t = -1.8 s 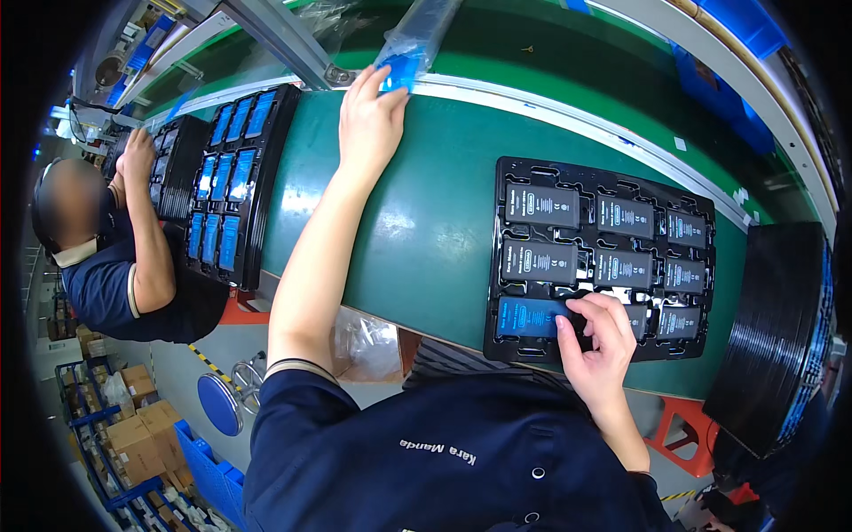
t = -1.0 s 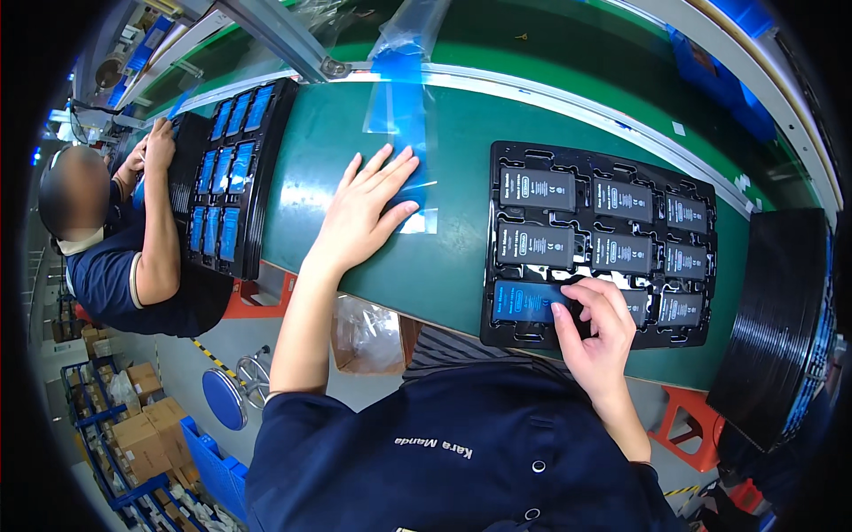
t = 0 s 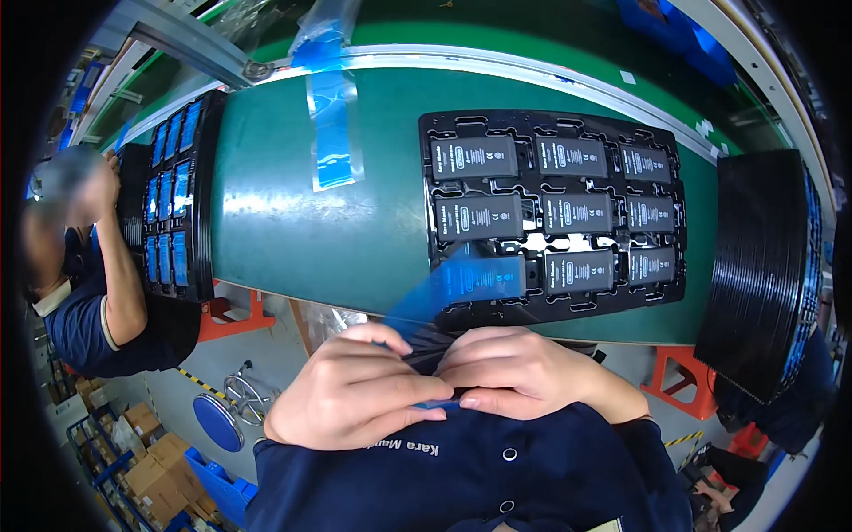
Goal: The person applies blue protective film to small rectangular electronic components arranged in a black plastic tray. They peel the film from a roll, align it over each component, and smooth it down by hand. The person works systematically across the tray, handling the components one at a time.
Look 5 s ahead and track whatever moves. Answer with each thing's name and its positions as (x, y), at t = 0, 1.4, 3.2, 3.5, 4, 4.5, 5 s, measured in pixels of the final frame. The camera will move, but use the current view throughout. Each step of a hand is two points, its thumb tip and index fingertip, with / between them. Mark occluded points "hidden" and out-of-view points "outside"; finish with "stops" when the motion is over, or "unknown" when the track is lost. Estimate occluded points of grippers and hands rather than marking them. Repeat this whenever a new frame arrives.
clear backing strip with blue films: (423, 303) (412, 317) (427, 212) (402, 215) (414, 246) (424, 245) (427, 238)
blue protective film piece: (437, 402) (493, 226) (494, 237) stops
blue protective film piece: hidden hidden (459, 200) (463, 199) (490, 162) stops
left hand: (441, 416)/(439, 393) (448, 317)/(428, 290) (439, 175)/(445, 164) (425, 174)/(415, 182) (409, 235)/(411, 225) (421, 241)/(420, 230) (422, 231)/(419, 220)
right hand: (461, 403)/(448, 384) (519, 220)/(525, 198) (463, 209)/(464, 178) (484, 183)/(481, 170) (520, 153)/(525, 128) (511, 153)/(517, 135) (510, 154)/(516, 137)

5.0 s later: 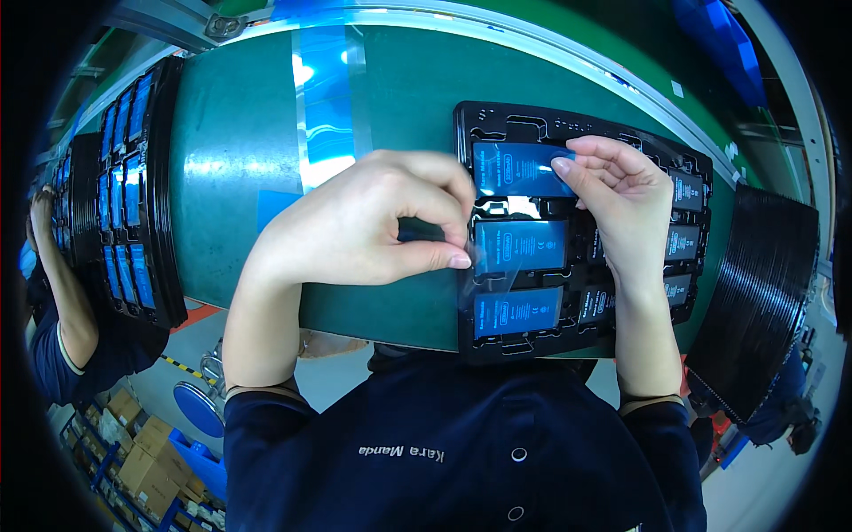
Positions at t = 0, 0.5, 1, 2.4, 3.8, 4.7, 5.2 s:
clear backing strip with blue films: (463, 270) (496, 223) (492, 271) hidden (603, 289) (554, 274) (552, 289)
blue protective film piece: hidden hidden hidden hidden (606, 260) (573, 241) (576, 238)
left hand: (458, 261)/(453, 246) (466, 237)/(462, 223) (461, 204)/(475, 212) (564, 227)/(565, 216) (585, 273)/(548, 296) (569, 230)/(589, 210) (567, 247)/(577, 223)
right hand: (560, 165)/(568, 144) (536, 236)/(544, 157) (617, 214)/(581, 176) (648, 176)/(653, 151) (654, 225)/(626, 189) (604, 239)/(605, 213) (603, 238)/(610, 220)

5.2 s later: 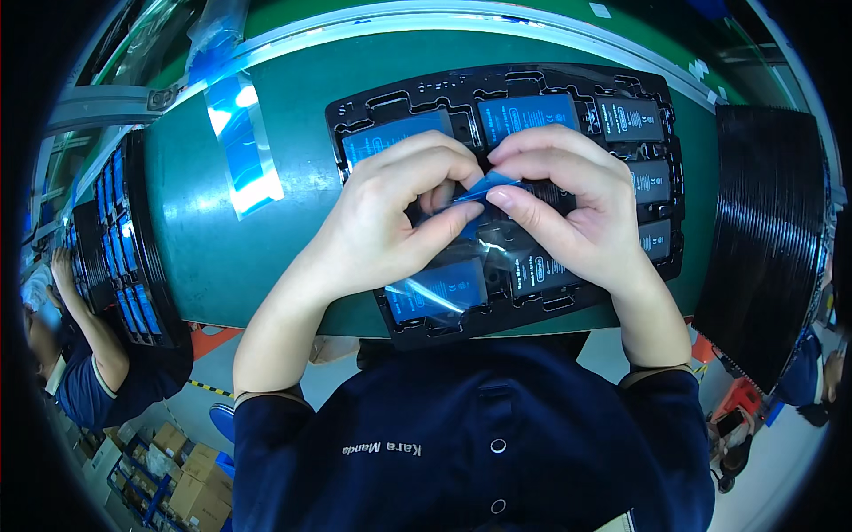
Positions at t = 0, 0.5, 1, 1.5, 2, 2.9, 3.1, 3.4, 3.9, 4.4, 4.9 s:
clear backing strip with blue films: (453, 263) (437, 271) (396, 309) (428, 302) (432, 305) (325, 326) (322, 324) hidden hidden hidden hidden
clear backing strip with blue films: (244, 144) (244, 144) (244, 144) (244, 144) (244, 144) (244, 144) (244, 144) (244, 144) (244, 144) (269, 164) (346, 189)
blue protective film piece: (473, 202) (501, 202) (547, 185) (543, 197) stops
left hand: (470, 214)/(471, 186) (475, 250)/(411, 238) (408, 337)/(354, 281) (476, 303)/(428, 257) (484, 301)/(438, 260) (309, 328)/(310, 325) (308, 327)/(304, 321) (353, 364)/(366, 350) (280, 213)/(258, 177) (326, 244)/(308, 221) (445, 309)/(462, 304)
right hand: (502, 195)/(505, 172) (532, 186)/(532, 168) (582, 190)/(593, 162) (577, 192)/(585, 171) (573, 192)/(580, 172) (579, 188)/(584, 155) (580, 185)/(584, 153) (579, 185)/(583, 156) (575, 182)/(578, 159) (562, 195)/(567, 169) (486, 292)/(487, 220)

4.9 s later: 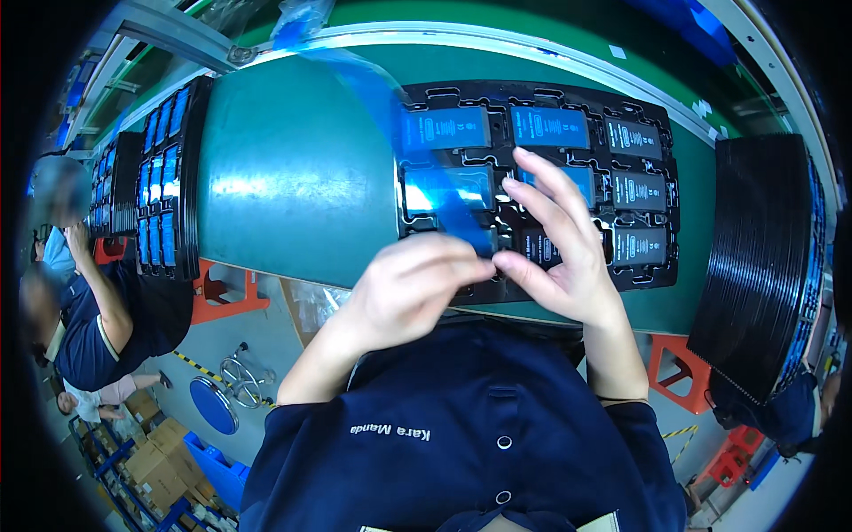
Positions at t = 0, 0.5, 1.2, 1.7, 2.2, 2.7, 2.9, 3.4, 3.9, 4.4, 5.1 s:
clear backing strip with blue films: (406, 140) (464, 146) (497, 147) (515, 164) (502, 163) (472, 167) (462, 164) (464, 167) (466, 168) (510, 193) (498, 224)
blue protective film piece: hidden hidden hidden hidden (480, 274) (559, 251) (560, 249) (557, 251) (554, 249) stops
left hand: (462, 270)/(479, 261) (470, 262)/(467, 223) (475, 242)/(457, 169) (484, 262)/(479, 232) (472, 253)/(470, 233) (445, 226)/(445, 209) (452, 226)/(446, 207) (450, 228)/(453, 212) (448, 226)/(452, 213) (476, 258)/(488, 243) (506, 292)/(501, 265)
right hand: (501, 255)/(510, 185) (485, 269)/(472, 210) (498, 264)/(504, 200) (544, 270)/(546, 253) (511, 271)/(514, 256) (590, 249)/(598, 226) (589, 249)/(599, 228) (585, 250)/(594, 230) (582, 248)/(590, 231) (571, 250)/(596, 210) (540, 288)/(544, 271)

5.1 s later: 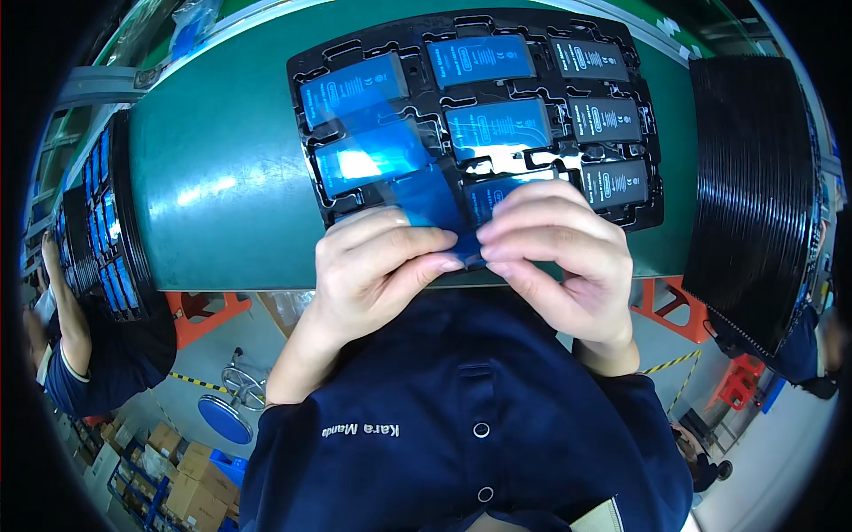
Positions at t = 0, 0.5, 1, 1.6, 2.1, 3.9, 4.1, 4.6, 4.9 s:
clear backing strip with blue films: (419, 193) (437, 220) (447, 191) (440, 187) (447, 189) (472, 203) (473, 203) (476, 206) (477, 212)
blue protective film piece: (459, 249) (616, 180) (607, 186) (605, 185) (604, 184) (622, 182) stops
left hand: (457, 265)/(445, 234) (426, 247)/(428, 229) (443, 207)/(414, 130) (429, 212)/(411, 139) (433, 214)/(420, 148) (444, 218)/(449, 216) (444, 218)/(449, 216) (448, 219)/(450, 217) (458, 230)/(449, 227)
right hand: (495, 256)/(494, 237) (659, 181)/(667, 162) (644, 186)/(653, 165) (642, 187)/(650, 166) (635, 184)/(649, 160) (633, 121)/(639, 100) (632, 123)/(638, 101) (630, 121)/(637, 102) (625, 121)/(631, 100)

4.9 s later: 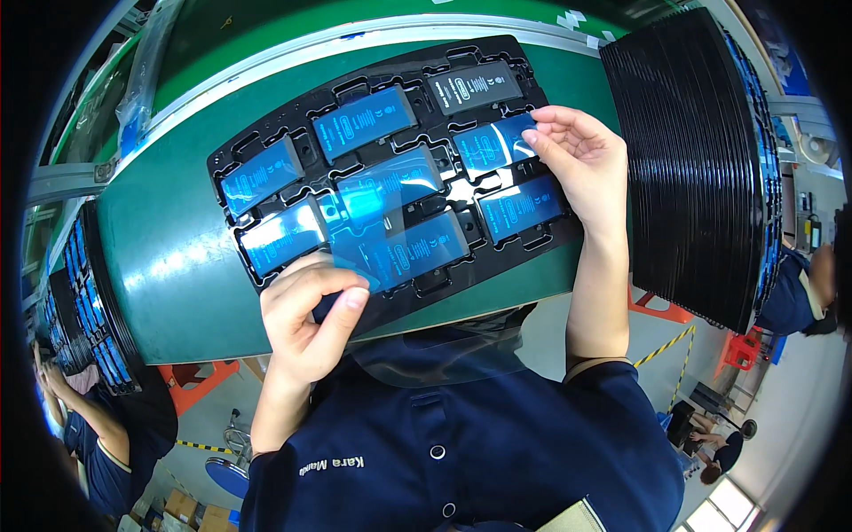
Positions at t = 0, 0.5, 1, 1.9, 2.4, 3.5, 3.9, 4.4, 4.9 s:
clear backing strip with blue films: (377, 270) (407, 302) (391, 310) (389, 337) (393, 342) (418, 346) (422, 345) (422, 347) (354, 370)
blue protective film piece: (366, 239) (405, 275) (385, 281) (380, 293) (376, 289) (477, 83) stops
left hand: (361, 291)/(356, 288) (399, 315)/(376, 316) (373, 287)/(374, 267) (372, 312)/(375, 305) (357, 281)/(355, 278) (355, 271)/(352, 270) (353, 274)/(353, 272) (355, 276)/(355, 274) (263, 376)/(273, 383)
right hand: (528, 136)/(532, 112) (425, 264)/(404, 224) (411, 267)/(395, 253) (413, 320)/(394, 308) (425, 287)/(387, 257) (512, 70)/(510, 48) (513, 75)/(513, 55) (510, 78)/(512, 57) (507, 82)/(507, 53)

